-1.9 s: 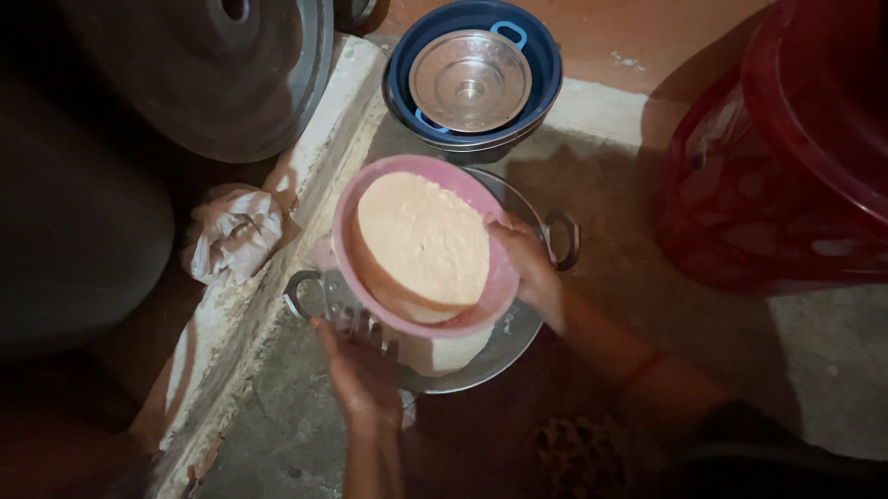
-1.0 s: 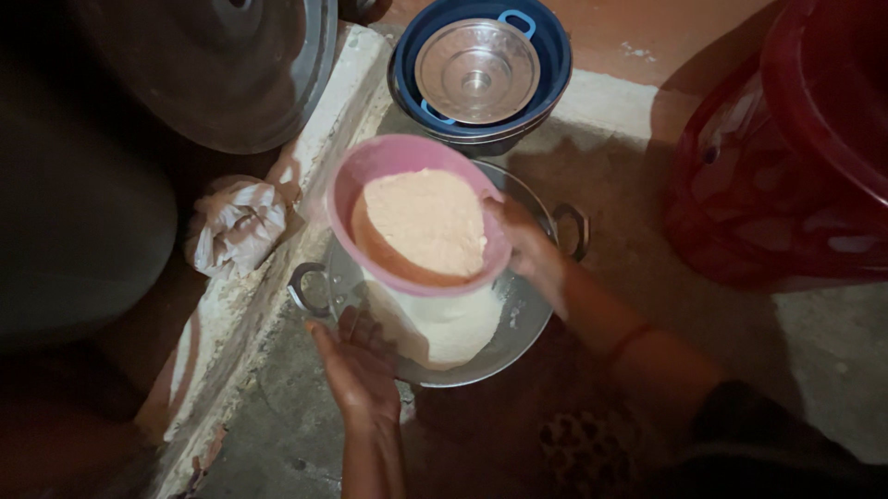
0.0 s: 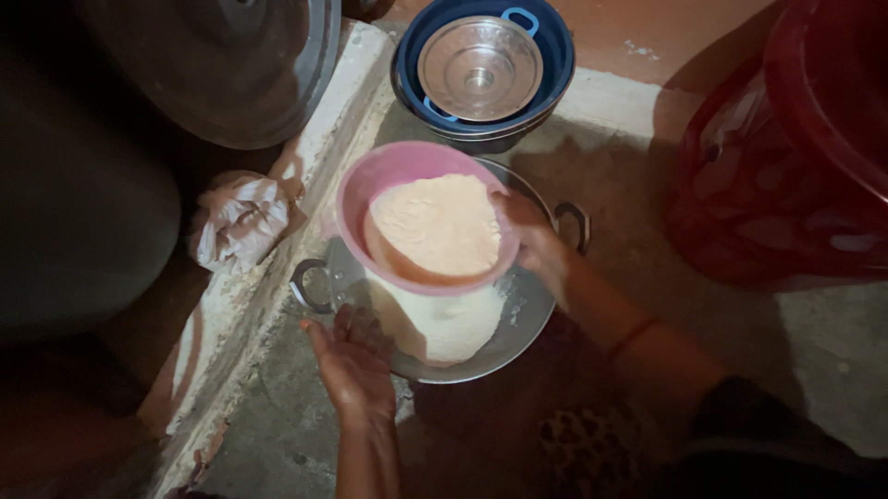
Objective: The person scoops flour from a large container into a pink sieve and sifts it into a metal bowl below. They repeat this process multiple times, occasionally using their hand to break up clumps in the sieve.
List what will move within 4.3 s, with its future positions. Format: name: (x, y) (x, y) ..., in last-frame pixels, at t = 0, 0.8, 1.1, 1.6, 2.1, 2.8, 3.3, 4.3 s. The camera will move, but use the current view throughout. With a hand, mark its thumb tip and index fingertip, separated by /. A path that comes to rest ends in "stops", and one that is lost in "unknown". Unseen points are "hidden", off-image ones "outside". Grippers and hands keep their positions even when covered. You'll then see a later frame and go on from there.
pink plastic sieve: (427, 219) (407, 237) (413, 241) (417, 250) (424, 239) (421, 269) (417, 242) (423, 239)
left hand: (300, 326)/(348, 304) (393, 298)/(375, 291) (297, 327)/(331, 320) (301, 324)/(345, 301) (298, 321)/(342, 300) (363, 293)/(363, 305) (406, 301)/(384, 299) (308, 326)/(349, 309)
right hand: (489, 195)/(475, 195) (481, 232)/(487, 216) (486, 218)/(480, 208) (477, 216)/(465, 202) (478, 208)/(464, 199) (469, 205)/(458, 200) (487, 217)/(485, 208) (487, 206)/(475, 205)

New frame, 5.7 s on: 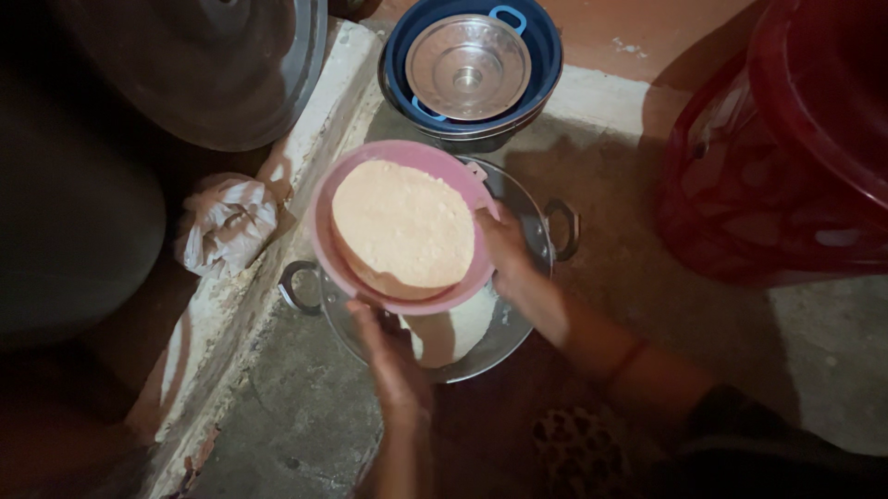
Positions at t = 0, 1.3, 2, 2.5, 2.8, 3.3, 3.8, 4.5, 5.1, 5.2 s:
pink plastic sieve: (405, 227) (416, 221) (414, 268) (417, 228) (423, 240) (417, 222) (414, 224) (413, 161) (415, 258) (411, 258)
left hand: (354, 314)/(359, 300) (294, 331)/(338, 307) (356, 299)/(360, 297) (363, 305)/(364, 300) (299, 329)/(335, 317) (297, 330)/(340, 309) (293, 330)/(338, 309) (373, 310)/(373, 304) (365, 293)/(356, 290) (365, 296)/(349, 297)
right hand: (478, 210)/(472, 204) (476, 199)/(463, 199) (457, 197)/(447, 200) (496, 210)/(493, 200) (488, 211)/(473, 206) (476, 205)/(463, 200) (474, 200)/(463, 200) (504, 132)/(487, 132) (481, 194)/(466, 197) (477, 206)/(464, 207)

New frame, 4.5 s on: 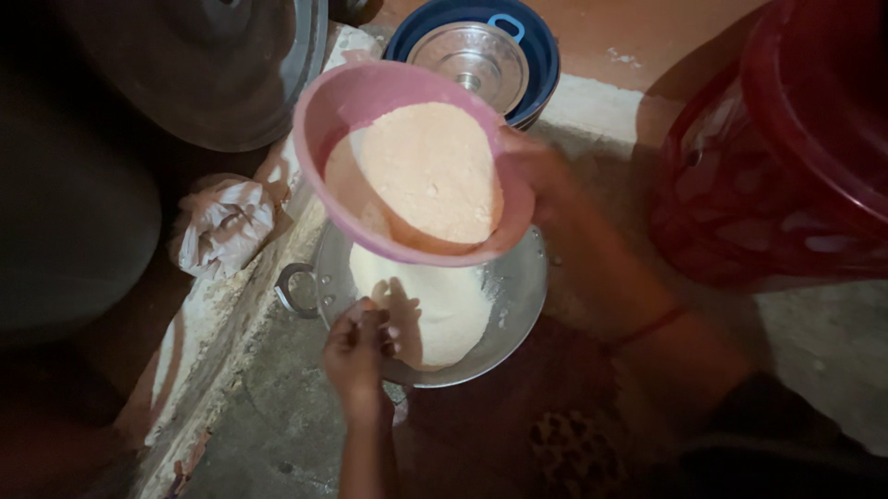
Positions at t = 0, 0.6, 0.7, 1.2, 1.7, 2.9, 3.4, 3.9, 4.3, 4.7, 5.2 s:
pink plastic sieve: (413, 164) (415, 261) (411, 260) (404, 254) (421, 252) (416, 275) (421, 235) (421, 238) (421, 269) (409, 277) (420, 253)
left hand: (373, 312)/(373, 306) (366, 295)/(356, 292) (365, 298)/(349, 299) (387, 310)/(359, 310) (294, 332)/(329, 313) (366, 306)/(365, 300) (315, 330)/(335, 311) (289, 342)/(328, 320) (287, 338)/(330, 315) (347, 320)/(352, 325) (312, 333)/(337, 313)
right hand: (504, 136)/(487, 135) (481, 198)/(466, 200) (477, 209)/(463, 210) (473, 234)/(476, 218) (482, 224)/(474, 215) (467, 210)/(453, 210) (489, 225)/(484, 213) (485, 220)/(472, 213) (483, 218)/(468, 210) (469, 211)/(458, 207) (488, 224)/(486, 207)

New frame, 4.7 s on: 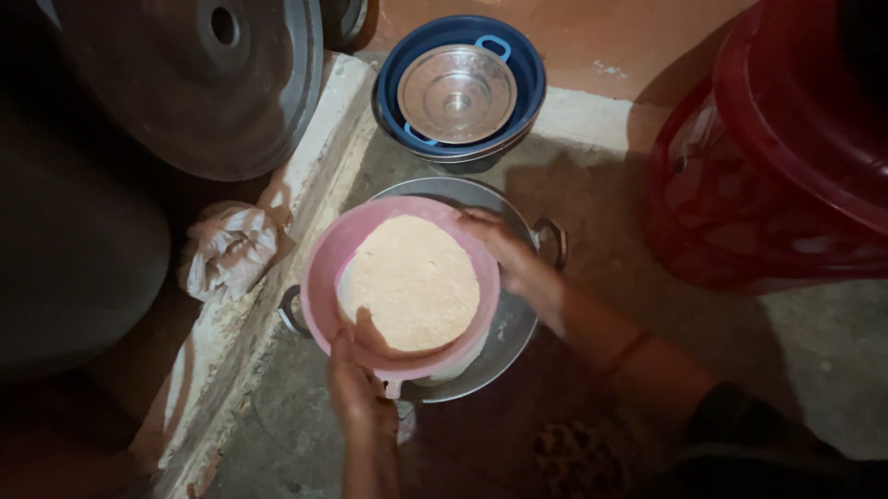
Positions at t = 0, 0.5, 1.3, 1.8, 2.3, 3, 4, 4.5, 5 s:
pink plastic sieve: (401, 288) (411, 264) (413, 277) (400, 288) (410, 265) (407, 242) (409, 242) (411, 272) (411, 275)
left hand: (341, 333)/(348, 338) (306, 347)/(332, 327) (290, 350)/(343, 317) (344, 339)/(359, 335) (300, 345)/(341, 318) (285, 353)/(338, 322) (315, 334)/(343, 333) (300, 343)/(343, 327) (296, 343)/(346, 323)
right hand: (456, 221)/(446, 218) (475, 232)/(473, 217) (473, 228)/(465, 219) (462, 220)/(447, 218) (474, 230)/(467, 219) (470, 224)/(460, 212) (480, 216)/(472, 207) (468, 227)/(458, 220) (467, 225)/(458, 221)

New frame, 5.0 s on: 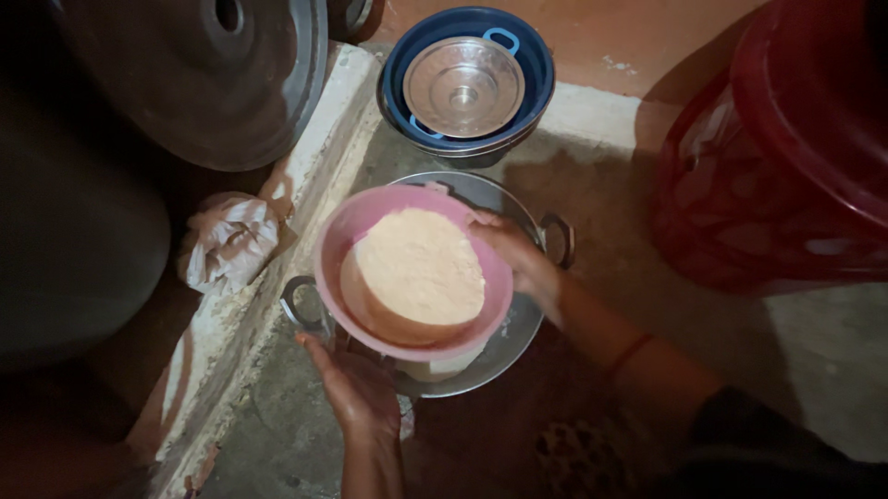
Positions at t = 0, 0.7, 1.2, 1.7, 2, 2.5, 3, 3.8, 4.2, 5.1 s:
left hand: (297, 341)/(347, 321) (371, 322)/(372, 321) (369, 317)/(355, 314) (361, 311)/(373, 320) (359, 310)/(381, 312) (356, 316)/(380, 308) (347, 314)/(376, 302) (353, 315)/(380, 313) (353, 315)/(378, 318) (342, 318)/(370, 324)
right hand: (472, 224)/(462, 220) (461, 235)/(463, 220) (479, 230)/(480, 218) (404, 258)/(373, 239) (390, 313)/(378, 312) (408, 263)/(391, 256) (407, 340)/(384, 336) (406, 251)/(379, 240) (401, 283)/(387, 279) (411, 305)/(398, 305)

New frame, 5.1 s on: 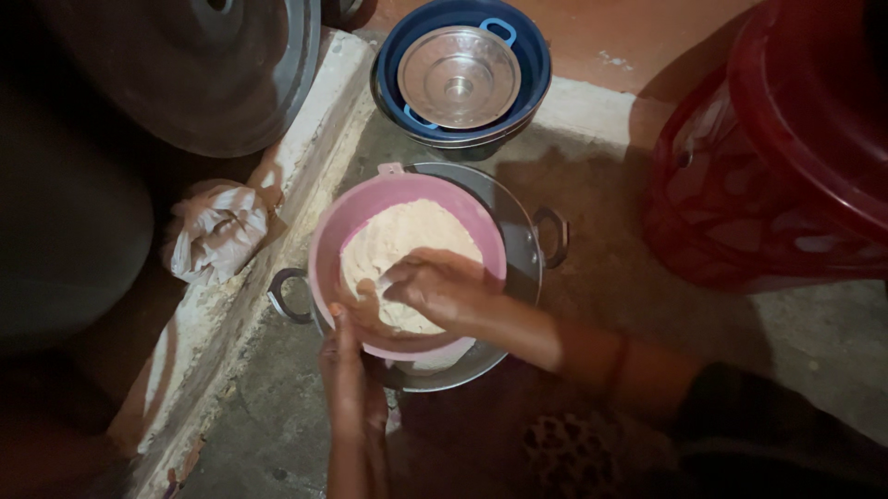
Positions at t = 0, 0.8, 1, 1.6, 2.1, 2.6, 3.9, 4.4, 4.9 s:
right hand: (406, 298)/(393, 298) (387, 275)/(382, 277) (387, 312)/(371, 315) (385, 280)/(369, 285) (418, 313)/(386, 300) (401, 272)/(388, 254) (416, 221)/(402, 215) (425, 256)/(403, 253) (456, 300)/(433, 238)

